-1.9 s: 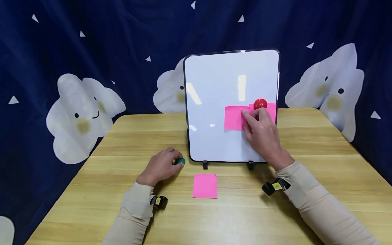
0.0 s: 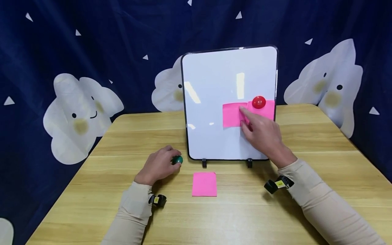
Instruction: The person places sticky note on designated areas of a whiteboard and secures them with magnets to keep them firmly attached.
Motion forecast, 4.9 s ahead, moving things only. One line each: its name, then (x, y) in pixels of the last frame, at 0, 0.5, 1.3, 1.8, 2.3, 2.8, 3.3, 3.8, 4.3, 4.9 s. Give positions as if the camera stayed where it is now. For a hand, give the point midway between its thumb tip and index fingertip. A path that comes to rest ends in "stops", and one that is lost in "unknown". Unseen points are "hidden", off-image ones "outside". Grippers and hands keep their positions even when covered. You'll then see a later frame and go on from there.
green round magnet: (178, 160) (181, 160) (184, 153) (189, 153) (193, 146) (199, 137) (211, 130) (217, 128) (220, 123) (227, 116)
left hand: (179, 161) (182, 161) (185, 153) (191, 154) (195, 147) (201, 138) (213, 130) (219, 128) (222, 123) (229, 115)

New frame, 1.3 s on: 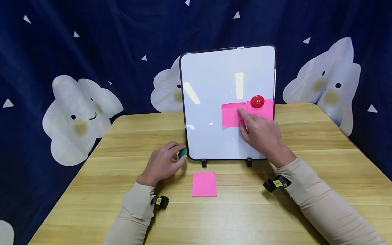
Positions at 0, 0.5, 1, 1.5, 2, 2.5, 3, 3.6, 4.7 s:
green round magnet: (183, 153) (189, 153) (192, 146) (198, 137) (210, 130) (216, 128) (219, 122) (226, 115) (234, 106)
left hand: (184, 153) (190, 154) (194, 147) (200, 138) (211, 130) (218, 128) (221, 123) (228, 114) (235, 105)

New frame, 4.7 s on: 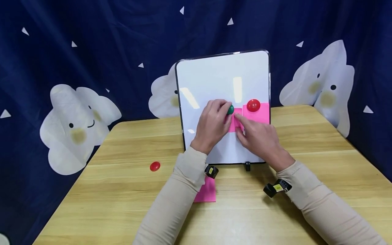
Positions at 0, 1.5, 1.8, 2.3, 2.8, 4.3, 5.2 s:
left hand: (231, 109) (233, 110) (231, 110) (211, 125) (197, 140) (183, 150) (160, 153)
right hand: (236, 123) (236, 123) (236, 123) (236, 122) (236, 122) (210, 161) (208, 186)

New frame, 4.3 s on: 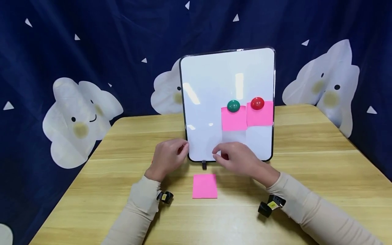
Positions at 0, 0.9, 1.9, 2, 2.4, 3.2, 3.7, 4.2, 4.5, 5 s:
left hand: (186, 147) (163, 149) (158, 155) (158, 155) (159, 157) (158, 158) (158, 159) stops
right hand: (213, 158) (211, 182) (213, 187) (213, 188) (213, 186) (211, 184) (210, 182) (209, 180) (208, 178) (210, 180)

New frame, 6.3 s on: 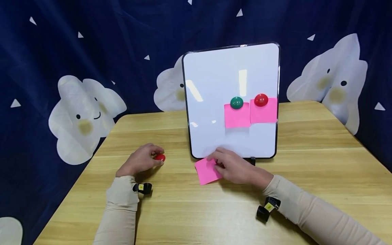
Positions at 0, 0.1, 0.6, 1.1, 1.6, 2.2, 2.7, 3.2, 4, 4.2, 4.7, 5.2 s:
pink sticky note: (208, 170) (208, 170) (207, 167) (208, 159) (209, 141) (210, 127) (211, 118) stops
right hand: (210, 165) (210, 165) (210, 163) (211, 155) (214, 137) (215, 122) (216, 115) (216, 115) (216, 118) stops

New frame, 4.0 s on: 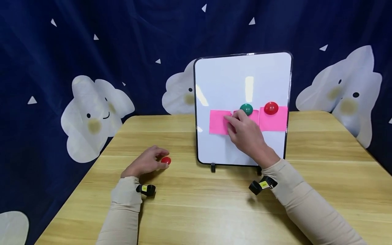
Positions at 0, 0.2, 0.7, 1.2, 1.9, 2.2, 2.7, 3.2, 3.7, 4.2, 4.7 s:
red round magnet: (166, 161) (166, 161) (166, 161) (166, 161) (167, 158) (168, 156) (170, 153) (172, 150) (175, 148) (175, 146) (179, 144)
left hand: (167, 161) (167, 161) (166, 161) (165, 164) (166, 160) (169, 157) (172, 155) (173, 153) (176, 150) (176, 148) (179, 145)
right hand: (225, 123) (224, 124) (225, 125) (224, 124) (224, 126) (224, 127) (224, 128) (224, 129) (225, 130) (226, 133) (227, 134)

